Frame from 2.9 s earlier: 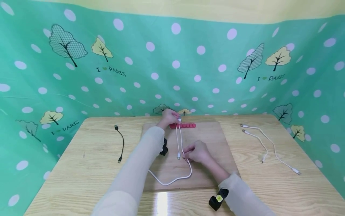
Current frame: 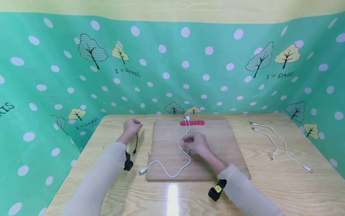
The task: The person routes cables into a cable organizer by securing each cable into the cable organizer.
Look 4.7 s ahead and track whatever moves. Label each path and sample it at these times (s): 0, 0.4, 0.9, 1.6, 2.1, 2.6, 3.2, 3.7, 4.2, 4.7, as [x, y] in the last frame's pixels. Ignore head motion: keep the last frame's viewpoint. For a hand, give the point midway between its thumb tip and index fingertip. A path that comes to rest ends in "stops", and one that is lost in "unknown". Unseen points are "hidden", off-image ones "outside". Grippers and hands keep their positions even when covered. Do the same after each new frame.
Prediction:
short black USB cable: [137, 137] [138, 137] [137, 137] [137, 137] [138, 135] [140, 136] [147, 134] [154, 130] [159, 131] [166, 132]
left hand: [138, 124] [131, 126] [129, 127] [127, 126] [130, 125] [132, 122] [139, 120] [144, 116] [151, 114] [159, 114]
right hand: [181, 144] [177, 144] [173, 144] [165, 144] [162, 144] [160, 145] [153, 146] [151, 141] [159, 141] [165, 144]

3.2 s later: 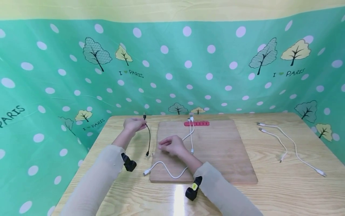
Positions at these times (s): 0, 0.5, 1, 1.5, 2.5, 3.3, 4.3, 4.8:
short black USB cable: [150, 134] [156, 130] [162, 131] [169, 132] [185, 131] [194, 131] stops
left hand: [142, 121] [147, 117] [154, 114] [162, 115] [180, 115] [191, 117] [196, 117] [195, 117]
right hand: [156, 147] [154, 142] [162, 142] [168, 145] [187, 146] [196, 145] stops

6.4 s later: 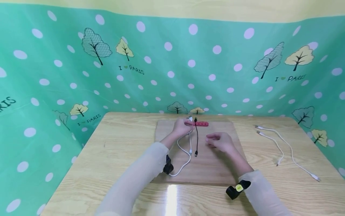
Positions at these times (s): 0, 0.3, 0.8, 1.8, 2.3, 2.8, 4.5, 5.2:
short white USB cable: [277, 144] [277, 144] [277, 144] [277, 144] [277, 144] [275, 145] [260, 145] [247, 144]
left hand: [193, 127] [191, 128] [194, 130] [209, 139] [214, 141] [219, 143] [230, 151] [232, 151]
right hand: [205, 139] [209, 138] [219, 136] [243, 132] [257, 130] [264, 131] [258, 133] [244, 127]

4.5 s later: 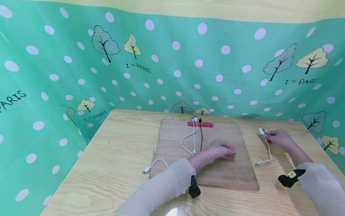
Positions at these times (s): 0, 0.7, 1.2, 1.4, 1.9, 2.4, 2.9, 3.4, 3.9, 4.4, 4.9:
short white USB cable: [269, 149] [256, 147] [249, 148] [247, 148] [242, 149] [238, 148] [227, 143] [218, 136] [212, 137] [210, 136] [207, 134]
left hand: [236, 153] [237, 154] [239, 157] [240, 159] [238, 162] [235, 162] [221, 156] [214, 150] [210, 150] [209, 151] [207, 148]
right hand: [265, 136] [251, 130] [242, 130] [240, 130] [235, 129] [228, 129] [225, 126] [215, 118] [210, 118] [206, 118] [203, 118]

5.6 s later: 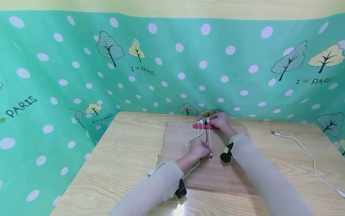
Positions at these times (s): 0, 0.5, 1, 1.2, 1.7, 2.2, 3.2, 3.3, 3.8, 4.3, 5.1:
long white USB cable: [314, 160] [314, 160] [314, 160] [314, 160] [314, 160] [300, 150] [278, 134] [278, 134] [273, 132] [289, 155] [279, 165]
left hand: [211, 152] [209, 155] [212, 150] [213, 148] [220, 148] [225, 150] [236, 154] [236, 154] [239, 156] [239, 156] [230, 153]
right hand: [208, 121] [210, 121] [228, 124] [236, 124] [258, 128] [274, 130] [281, 138] [281, 138] [276, 136] [268, 135] [259, 134]

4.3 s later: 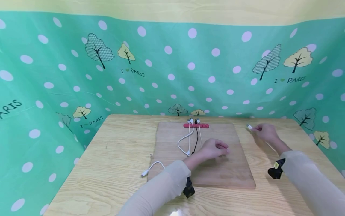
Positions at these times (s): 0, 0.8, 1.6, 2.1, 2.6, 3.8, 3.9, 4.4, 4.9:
long white USB cable: [270, 147] [262, 156] [251, 157] [237, 159] [223, 160] [212, 149] [212, 149] [208, 147] [206, 147]
left hand: [228, 151] [219, 149] [214, 149] [215, 150] [219, 153] [214, 157] [213, 159] [209, 158] [206, 159]
right hand: [253, 131] [245, 131] [234, 129] [222, 131] [212, 128] [206, 116] [205, 118] [202, 118] [200, 120]

